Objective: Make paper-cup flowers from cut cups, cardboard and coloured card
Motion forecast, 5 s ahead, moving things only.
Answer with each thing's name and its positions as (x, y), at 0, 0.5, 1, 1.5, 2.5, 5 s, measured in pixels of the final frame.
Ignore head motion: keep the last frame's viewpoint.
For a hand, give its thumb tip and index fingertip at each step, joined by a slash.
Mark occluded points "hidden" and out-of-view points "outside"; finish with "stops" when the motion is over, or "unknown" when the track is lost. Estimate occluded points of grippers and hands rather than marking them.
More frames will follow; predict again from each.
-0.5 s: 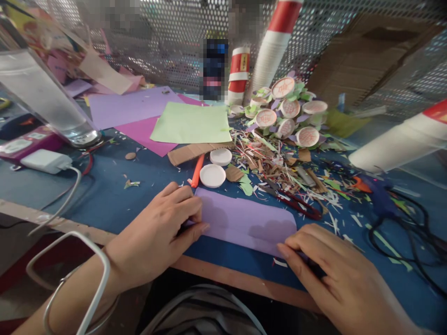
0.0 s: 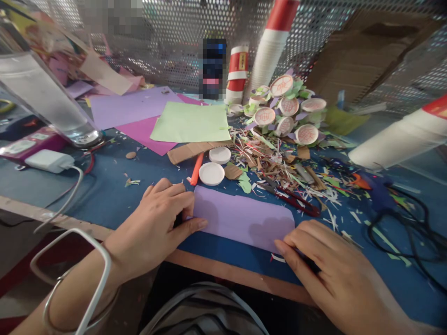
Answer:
folded purple card strip: (242, 220) (241, 220) (240, 218) (237, 219) (238, 220) (233, 166)
left hand: (202, 218)/(182, 224) (185, 216)/(221, 221) (200, 238)/(228, 234) (218, 271)/(235, 239) (224, 267)/(241, 238) (252, 140)/(259, 133)
right hand: (284, 242)/(286, 259) (282, 245)/(288, 257) (282, 246)/(287, 255) (286, 251)/(275, 241) (311, 274)/(276, 253) (295, 178)/(296, 170)

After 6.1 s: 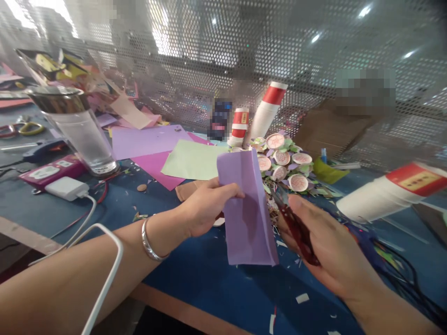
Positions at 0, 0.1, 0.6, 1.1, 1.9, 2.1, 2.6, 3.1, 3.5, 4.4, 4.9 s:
folded purple card strip: (247, 208) (248, 211) (241, 195) (223, 176) (221, 172) (222, 173) (224, 174) (230, 180) (230, 178) stops
left hand: (246, 193)/(242, 191) (247, 194)/(244, 194) (258, 195)/(252, 189) (234, 172)/(235, 171) (236, 172)/(237, 171) (237, 174)/(237, 172) (241, 175)/(238, 174) (248, 184)/(244, 182) (249, 185)/(246, 183) (250, 184)/(250, 188) (251, 184)/(251, 184)
right hand: (280, 200)/(283, 212) (266, 210)/(266, 208) (283, 212)/(282, 223) (293, 213)/(273, 226) (290, 215)/(274, 237) (290, 214)/(276, 238) (289, 213)/(277, 239) (289, 215)/(278, 242) (287, 214)/(280, 243) (289, 214)/(281, 243) (285, 215)/(280, 244)

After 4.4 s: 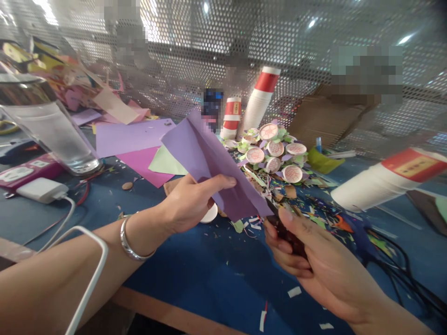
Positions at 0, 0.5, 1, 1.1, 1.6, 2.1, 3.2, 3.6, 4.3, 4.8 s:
folded purple card strip: (215, 170) (215, 169) (213, 174) (210, 174) (213, 178) (215, 181) (215, 182) (223, 188) (226, 194) (229, 198)
dark red-handled snips: (283, 229) (280, 229) (277, 213) (282, 217) (283, 218) (285, 218) (286, 217) (289, 219) (289, 222) (289, 225)
left hand: (236, 177)/(237, 181) (238, 177)/(238, 177) (230, 171)/(227, 169) (227, 170)/(223, 167) (226, 171)/(222, 168) (229, 174)/(223, 171) (232, 174)/(225, 171) (240, 180)/(233, 179) (241, 185)/(233, 180) (243, 189)/(241, 184)
right hand: (278, 208)/(271, 238) (274, 209)/(270, 239) (273, 213)/(271, 225) (270, 218)/(272, 220) (268, 218)/(274, 213) (269, 219)/(274, 211) (271, 218)/(278, 211) (274, 219)/(276, 211) (273, 219)/(277, 214) (271, 221)/(274, 213)

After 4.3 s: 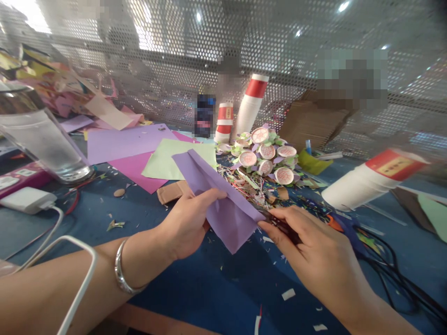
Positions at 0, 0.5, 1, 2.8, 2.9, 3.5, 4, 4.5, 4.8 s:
folded purple card strip: (218, 199) (221, 202) (221, 206) (212, 185) (212, 185) (216, 190) (214, 187) (220, 188) (217, 186)
dark red-handled snips: (279, 224) (280, 228) (281, 228) (274, 237) (274, 236) (274, 229) (276, 231) (278, 235) (287, 237)
left hand: (232, 190)/(225, 184) (235, 193)/(233, 188) (235, 197)/(231, 190) (239, 199)/(234, 201) (239, 198)/(238, 203) (239, 200)/(238, 201) (243, 202)/(242, 196) (252, 201)/(244, 192) (254, 199)/(244, 194)
right hand: (264, 222)/(269, 217) (262, 225)/(265, 216) (267, 224)/(267, 220) (271, 222)/(267, 251) (270, 222)/(269, 251) (271, 220)/(271, 246) (272, 218)/(270, 245) (271, 220)/(278, 248) (280, 215)/(279, 246)

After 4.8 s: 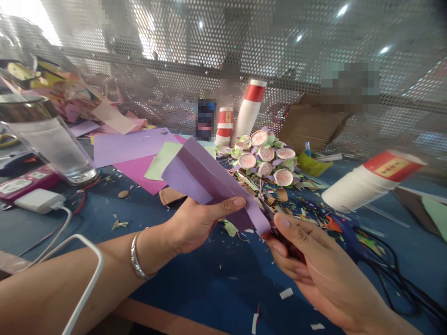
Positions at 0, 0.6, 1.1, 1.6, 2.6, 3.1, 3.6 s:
folded purple card strip: (215, 186) (217, 186) (222, 191) (226, 195) (230, 205) (230, 199) (222, 194)
left hand: (249, 199)/(241, 194) (250, 200)/(244, 196) (249, 200)/(246, 190) (254, 207)/(251, 195) (267, 226)/(258, 208) (244, 189)/(252, 194) (234, 177)/(228, 177)
right hand: (273, 214)/(274, 243) (274, 216)/(284, 250) (276, 213)/(278, 244) (271, 217)/(279, 245) (269, 216)/(276, 247) (273, 213)/(272, 239) (268, 217)/(274, 244)

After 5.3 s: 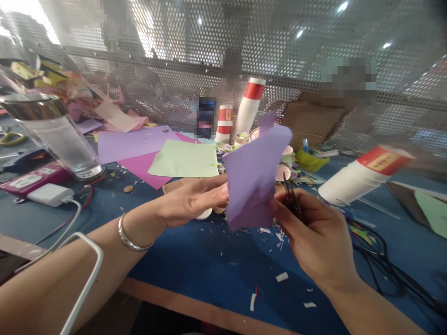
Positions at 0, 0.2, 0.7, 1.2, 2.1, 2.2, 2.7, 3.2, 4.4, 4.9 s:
folded purple card strip: (253, 181) (241, 181) (206, 165) (203, 164) (214, 171) (212, 169) (210, 167) (217, 175) (205, 165) (205, 165)
dark red-handled snips: (293, 203) (287, 204) (272, 207) (266, 222) (268, 224) (269, 224) (271, 223) (272, 223) (275, 211) (273, 212)
right hand: (268, 205)/(269, 206) (265, 204)/(267, 210) (271, 200)/(257, 216) (258, 205)/(249, 229) (259, 206)/(258, 237) (260, 206)/(260, 237) (262, 202)/(264, 236) (263, 203)/(263, 235) (258, 212)/(265, 216) (258, 211)/(265, 207)

